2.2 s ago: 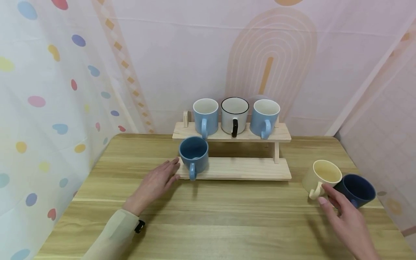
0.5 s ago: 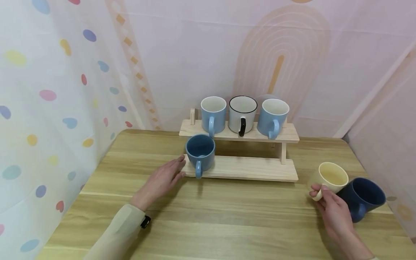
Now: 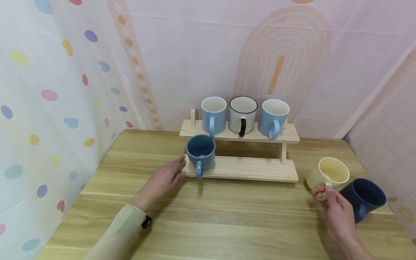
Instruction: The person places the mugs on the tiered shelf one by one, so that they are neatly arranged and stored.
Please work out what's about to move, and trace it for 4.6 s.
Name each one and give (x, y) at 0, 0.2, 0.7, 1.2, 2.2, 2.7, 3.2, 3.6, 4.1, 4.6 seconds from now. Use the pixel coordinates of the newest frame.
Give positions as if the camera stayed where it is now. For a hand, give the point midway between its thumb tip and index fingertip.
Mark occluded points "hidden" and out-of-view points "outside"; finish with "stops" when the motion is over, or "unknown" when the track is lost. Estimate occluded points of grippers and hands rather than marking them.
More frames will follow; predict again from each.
pale yellow mug: (329, 175) (328, 175) (322, 171) (306, 167) (263, 166) (254, 165) (245, 162) (240, 160) (236, 157) (234, 156)
right hand: (310, 189) (310, 190) (308, 191) (294, 190) (255, 186) (245, 182) (235, 178) (229, 175) (224, 171) (222, 168)

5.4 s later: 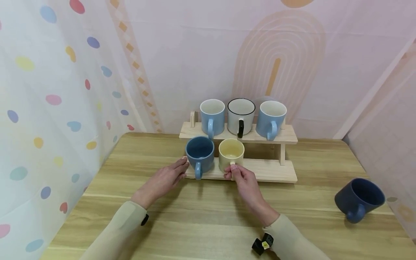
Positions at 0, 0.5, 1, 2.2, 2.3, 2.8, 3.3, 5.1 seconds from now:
right hand: (219, 168) (219, 170) (217, 170) (255, 173) (263, 173) (308, 177) (350, 181) (345, 205)

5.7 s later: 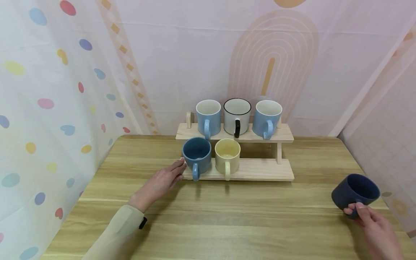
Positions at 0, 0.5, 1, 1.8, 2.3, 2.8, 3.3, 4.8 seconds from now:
dark navy mug: (356, 193) (359, 185) (344, 176) (316, 167) (300, 166) (284, 165) (269, 162) hidden
right hand: (340, 201) (346, 199) (334, 193) (308, 188) (292, 184) (277, 183) (263, 180) unknown

